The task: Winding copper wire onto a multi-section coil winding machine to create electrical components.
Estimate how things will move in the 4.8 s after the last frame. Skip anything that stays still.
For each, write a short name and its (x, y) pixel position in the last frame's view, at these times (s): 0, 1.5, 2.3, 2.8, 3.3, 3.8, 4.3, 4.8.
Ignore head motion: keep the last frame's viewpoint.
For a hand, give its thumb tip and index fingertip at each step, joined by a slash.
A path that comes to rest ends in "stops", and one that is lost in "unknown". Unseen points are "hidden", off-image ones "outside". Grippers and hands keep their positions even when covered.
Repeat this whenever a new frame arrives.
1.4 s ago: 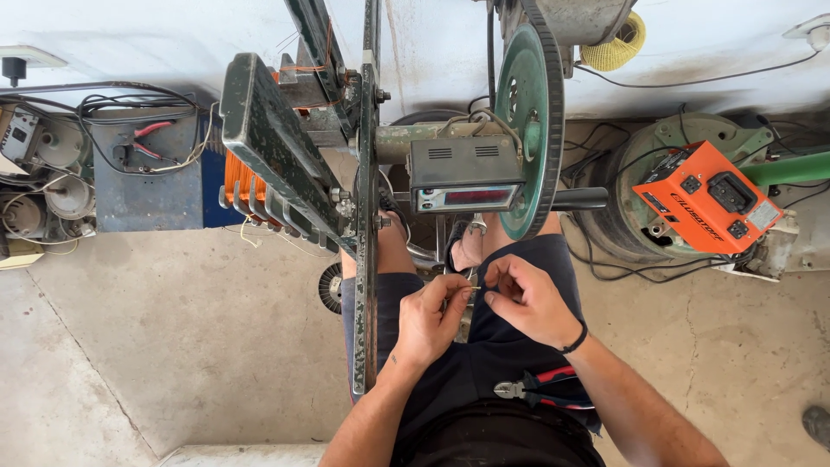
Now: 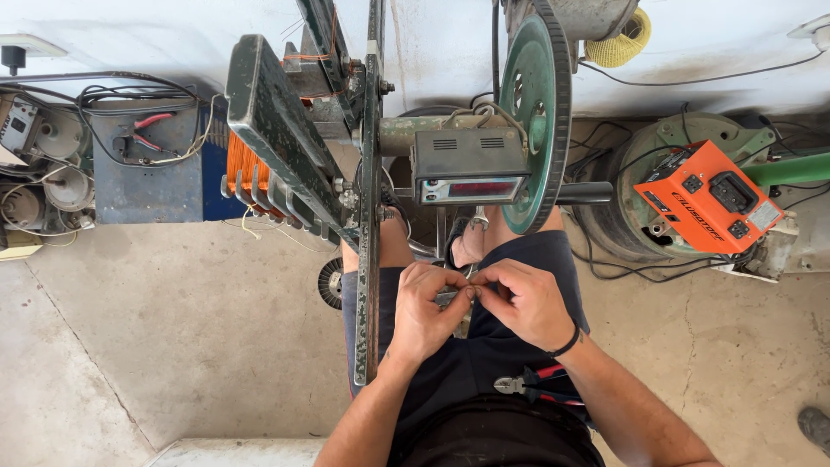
short pale string: (471, 285) (471, 298) (469, 302) (454, 305) (549, 265) (532, 314) (520, 279) (523, 284)
left hand: (470, 290)/(465, 288) (466, 299)/(465, 299) (460, 304)/(457, 307) (403, 298)/(402, 299) (303, 303)/(298, 302) (530, 333)/(527, 324) (470, 304)/(470, 303) (425, 264)/(468, 285)
right hand: (474, 286)/(476, 283) (474, 301)/(474, 298) (476, 304)/(478, 302) (491, 306)/(491, 307) (570, 264)/(567, 264) (542, 307)/(540, 305) (601, 282)/(599, 254) (562, 279)/(569, 274)

